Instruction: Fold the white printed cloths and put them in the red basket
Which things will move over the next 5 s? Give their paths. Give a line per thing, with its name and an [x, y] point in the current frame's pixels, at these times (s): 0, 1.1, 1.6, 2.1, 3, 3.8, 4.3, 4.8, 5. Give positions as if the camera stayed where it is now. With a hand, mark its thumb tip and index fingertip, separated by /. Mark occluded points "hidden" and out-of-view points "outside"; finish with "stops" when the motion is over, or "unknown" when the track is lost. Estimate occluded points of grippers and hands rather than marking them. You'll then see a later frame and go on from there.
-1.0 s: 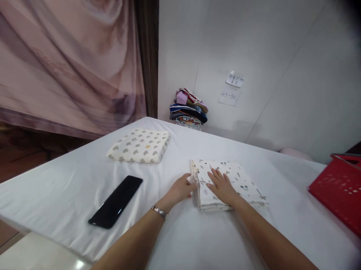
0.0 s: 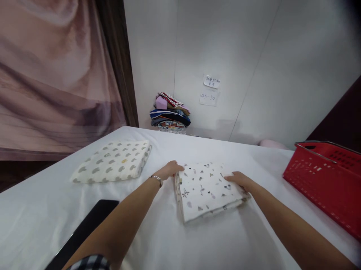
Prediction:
white cloth with small printed motifs: [209, 190] [196, 184] [194, 183] [192, 181] [192, 182] [191, 184] [197, 185] [208, 186] [204, 187]
left hand: [183, 169]/[179, 166] [167, 180]/[165, 173] [192, 196]/[194, 190] [205, 210]/[204, 208] [207, 221]/[208, 222] [210, 204]/[209, 191] [176, 175]/[170, 169] [188, 201]/[181, 194] [189, 196]/[183, 184]

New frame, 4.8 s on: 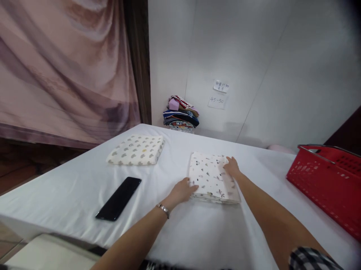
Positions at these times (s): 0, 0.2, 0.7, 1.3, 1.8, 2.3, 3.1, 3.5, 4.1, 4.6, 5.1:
left hand: [195, 185]/[189, 180] [196, 181]/[191, 172] [198, 186]/[198, 177] [197, 178]/[193, 176] [196, 166]/[191, 165] [195, 153]/[193, 153] [196, 152]/[193, 152] [197, 152]/[192, 151] [213, 187]/[211, 175] stops
right hand: [223, 163]/[224, 155] [210, 164]/[211, 156] [215, 174]/[218, 168] stops

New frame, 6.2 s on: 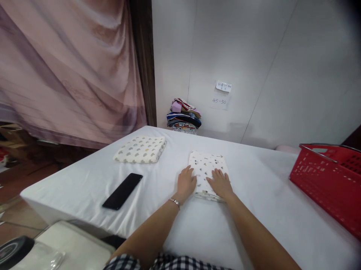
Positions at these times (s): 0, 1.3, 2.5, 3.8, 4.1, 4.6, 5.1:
left hand: [195, 177]/[194, 170] [191, 173]/[184, 167] [203, 169]/[201, 162] [203, 169]/[201, 162] [202, 168]/[200, 164] [208, 199]/[211, 187] [230, 193]/[229, 194]
right hand: [208, 178]/[212, 171] [195, 173]/[199, 166] [213, 172]/[215, 165] [211, 180]/[213, 173] [230, 185]/[229, 180] [235, 188]/[236, 194] [232, 195]/[235, 200]

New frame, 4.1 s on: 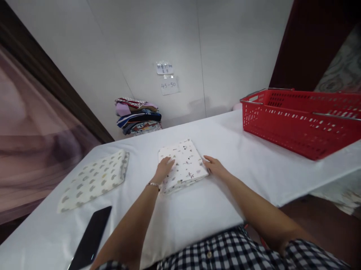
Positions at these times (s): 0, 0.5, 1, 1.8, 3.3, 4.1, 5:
left hand: [174, 162]/[172, 159] [188, 187]/[186, 175] [203, 170]/[203, 171] [206, 172]/[206, 170] [200, 166]/[201, 163] [202, 170]/[203, 164] [176, 191]/[176, 181]
right hand: [202, 163]/[202, 158] [207, 163]/[209, 167] [207, 170]/[211, 172] [208, 169]/[210, 170] [205, 166]/[208, 166] [206, 162]/[208, 163] [204, 167]/[204, 161]

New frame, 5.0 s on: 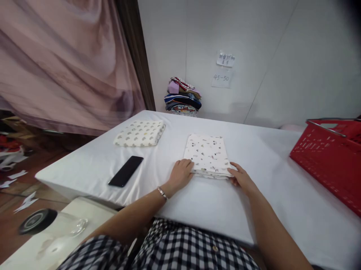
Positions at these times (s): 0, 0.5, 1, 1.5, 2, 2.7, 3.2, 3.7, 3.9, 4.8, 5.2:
white cloth with small printed motifs: [208, 156] [205, 156] [204, 156] [204, 156] [204, 156] [204, 156] [206, 157] [204, 157] [204, 157] [205, 159] [222, 163]
left hand: [193, 173]/[197, 165] [182, 172]/[187, 167] [201, 164]/[199, 155] [204, 153]/[200, 145] [206, 142]/[201, 137] [203, 141]/[198, 136] [196, 142]/[191, 136] unknown
right hand: [228, 168]/[229, 163] [224, 172]/[228, 164] [210, 163]/[216, 154] [208, 148]/[213, 140] [211, 150]/[217, 145] [211, 142]/[216, 138] [220, 155]/[225, 150] [222, 161]/[230, 158] [219, 161]/[226, 161] [221, 161]/[218, 164] [252, 150]/[258, 148]

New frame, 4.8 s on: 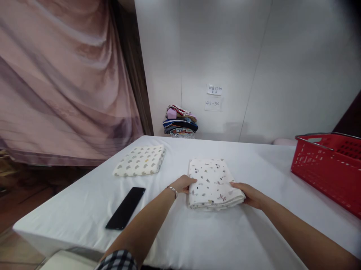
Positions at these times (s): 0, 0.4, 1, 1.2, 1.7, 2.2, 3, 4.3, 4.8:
white cloth with small printed motifs: [213, 184] [232, 187] [230, 185] [217, 188] [216, 193] [216, 193] [214, 190] [212, 177] [212, 177]
left hand: [199, 181]/[194, 182] [229, 205]/[225, 211] [198, 177]/[196, 177] [188, 185]/[186, 186] [206, 173]/[203, 164] [207, 173]/[202, 166] [195, 166]/[191, 171] [200, 183]/[197, 173] [195, 195]/[201, 185]
right hand: [230, 184]/[227, 188] [257, 169]/[261, 166] [234, 196]/[233, 186] [228, 199]/[225, 188] [214, 175]/[218, 167] [216, 176]/[220, 168] [235, 172]/[242, 169] [227, 190]/[227, 179] [230, 200]/[223, 188]

